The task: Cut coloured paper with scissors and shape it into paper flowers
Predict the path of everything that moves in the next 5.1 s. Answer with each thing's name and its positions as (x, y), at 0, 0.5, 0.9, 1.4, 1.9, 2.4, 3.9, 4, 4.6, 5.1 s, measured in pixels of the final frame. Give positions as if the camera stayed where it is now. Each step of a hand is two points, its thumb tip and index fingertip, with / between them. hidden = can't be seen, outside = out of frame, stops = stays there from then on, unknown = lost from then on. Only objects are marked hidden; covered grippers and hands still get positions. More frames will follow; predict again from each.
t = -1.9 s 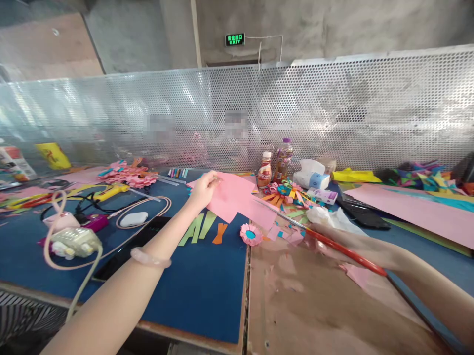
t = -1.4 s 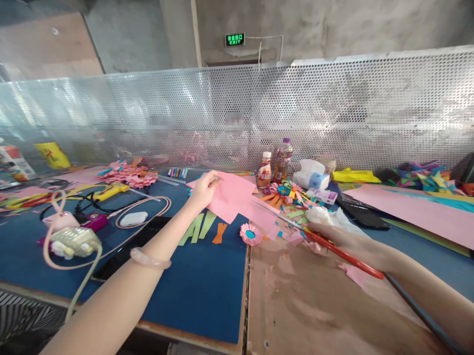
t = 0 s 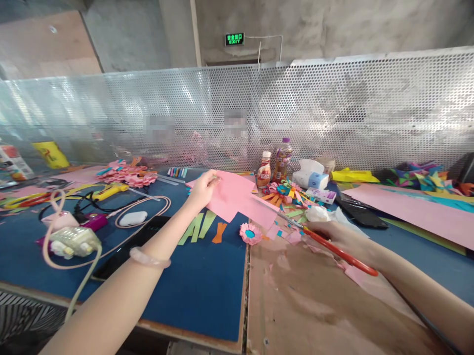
pink paper sheet: (233, 196) (233, 197) (233, 197) (233, 197) (233, 198) (233, 198) (223, 205) (224, 206) (225, 203) (221, 219)
red-handled scissors: (310, 233) (305, 233) (304, 233) (304, 232) (303, 233) (302, 233) (305, 222) (306, 220) (302, 223) (318, 248)
left hand: (221, 179)/(222, 180) (221, 179)/(222, 180) (221, 180)/(222, 180) (220, 180)/(222, 180) (222, 181)/(224, 181) (221, 181)/(224, 181) (215, 190)/(217, 189) (215, 191)/(216, 190) (215, 186)/(215, 185) (222, 192)/(222, 190)

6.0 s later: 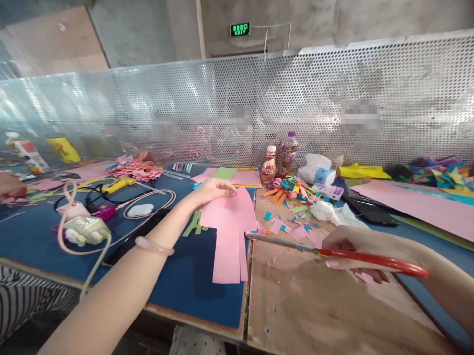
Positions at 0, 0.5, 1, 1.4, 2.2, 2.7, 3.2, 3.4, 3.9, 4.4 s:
pink paper sheet: (230, 220) (234, 223) (239, 228) (241, 232) (242, 231) (242, 232) (242, 233) (242, 233) (226, 204) (231, 184)
red-handled scissors: (324, 252) (324, 252) (324, 255) (324, 258) (322, 258) (322, 258) (322, 259) (322, 258) (326, 236) hidden
narrow pink paper strip: (244, 257) (248, 262) (255, 271) (256, 277) (257, 276) (257, 276) (258, 277) (257, 276) (260, 273) (260, 273)
left hand: (235, 194)/(236, 193) (238, 197)/(240, 195) (245, 201)/(247, 199) (246, 202)/(249, 201) (248, 202)/(250, 200) (247, 202)/(250, 201) (248, 203)/(250, 201) (247, 202)/(249, 201) (225, 187)/(225, 184) (216, 174)/(215, 170)
right hand: (327, 264)/(342, 269) (327, 267)/(343, 270) (327, 271)/(342, 271) (327, 274)/(343, 273) (327, 274)/(345, 272) (326, 273)/(344, 272) (326, 273)/(341, 274) (326, 272)/(341, 272) (324, 246)/(334, 250) unknown

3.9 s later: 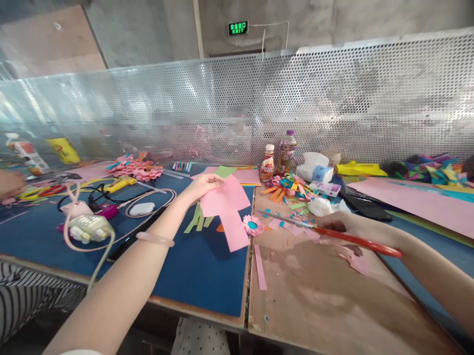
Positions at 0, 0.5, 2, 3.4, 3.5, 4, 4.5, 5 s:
pink paper sheet: (226, 202) (230, 182) (260, 187) (251, 190) (248, 189) (226, 182) (236, 189) (241, 190)
red-handled scissors: (322, 231) hidden (296, 189) outside outside outside outside outside
left hand: (224, 185)/(224, 183) (215, 173)/(215, 169) (260, 196)/(262, 190) (237, 207)/(233, 191) (235, 207)/(231, 192) (218, 203)/(215, 188) (225, 207)/(225, 195) (228, 208)/(227, 196)

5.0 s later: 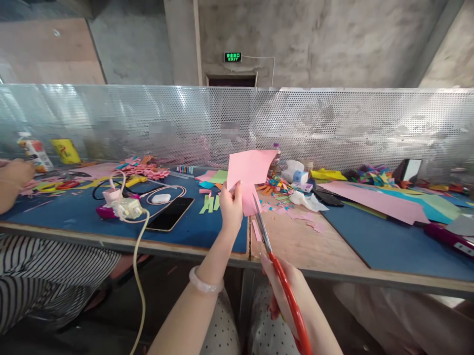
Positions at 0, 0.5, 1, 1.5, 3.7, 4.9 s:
pink paper sheet: (248, 174) (249, 174) (248, 174) (243, 171) (230, 187) (234, 177)
red-handled scissors: (273, 259) (273, 259) (272, 259) (270, 256) (270, 201) (269, 208)
left hand: (241, 183)/(239, 178) (242, 184)/(239, 178) (241, 184)/(239, 179) (240, 183)/(242, 191) (235, 188)/(237, 182) (240, 183)/(239, 177)
right hand: (262, 252)/(263, 276) (260, 252)/(264, 277) (260, 252)/(266, 279) (257, 256)/(267, 279) (263, 203)/(270, 214) (261, 209)/(265, 223)

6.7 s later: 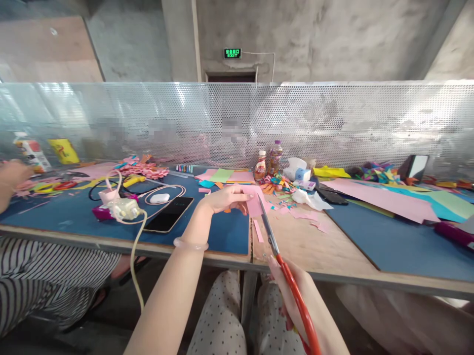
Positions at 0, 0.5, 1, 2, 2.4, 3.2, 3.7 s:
red-handled scissors: (279, 259) (276, 263) (272, 266) (271, 268) (268, 267) (262, 265) (261, 265)

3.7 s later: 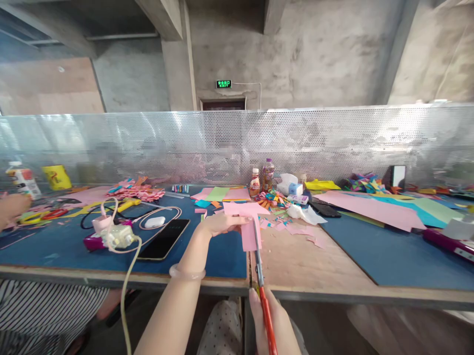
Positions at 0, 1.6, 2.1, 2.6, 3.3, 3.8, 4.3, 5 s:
pink paper sheet: (247, 215) (248, 216) (236, 201) (225, 196) (231, 194) (231, 196) (234, 204) (242, 197)
red-handled scissors: (262, 290) (261, 290) (265, 280) (265, 245) (265, 220) (265, 221) (268, 207) (259, 215)
left hand: (253, 222)/(255, 224) (252, 228)/(256, 224) (243, 203)/(248, 202) (235, 203)/(237, 200) (240, 206)/(242, 199) (239, 204)/(243, 200) (236, 198)/(242, 198) (243, 203)/(250, 205)

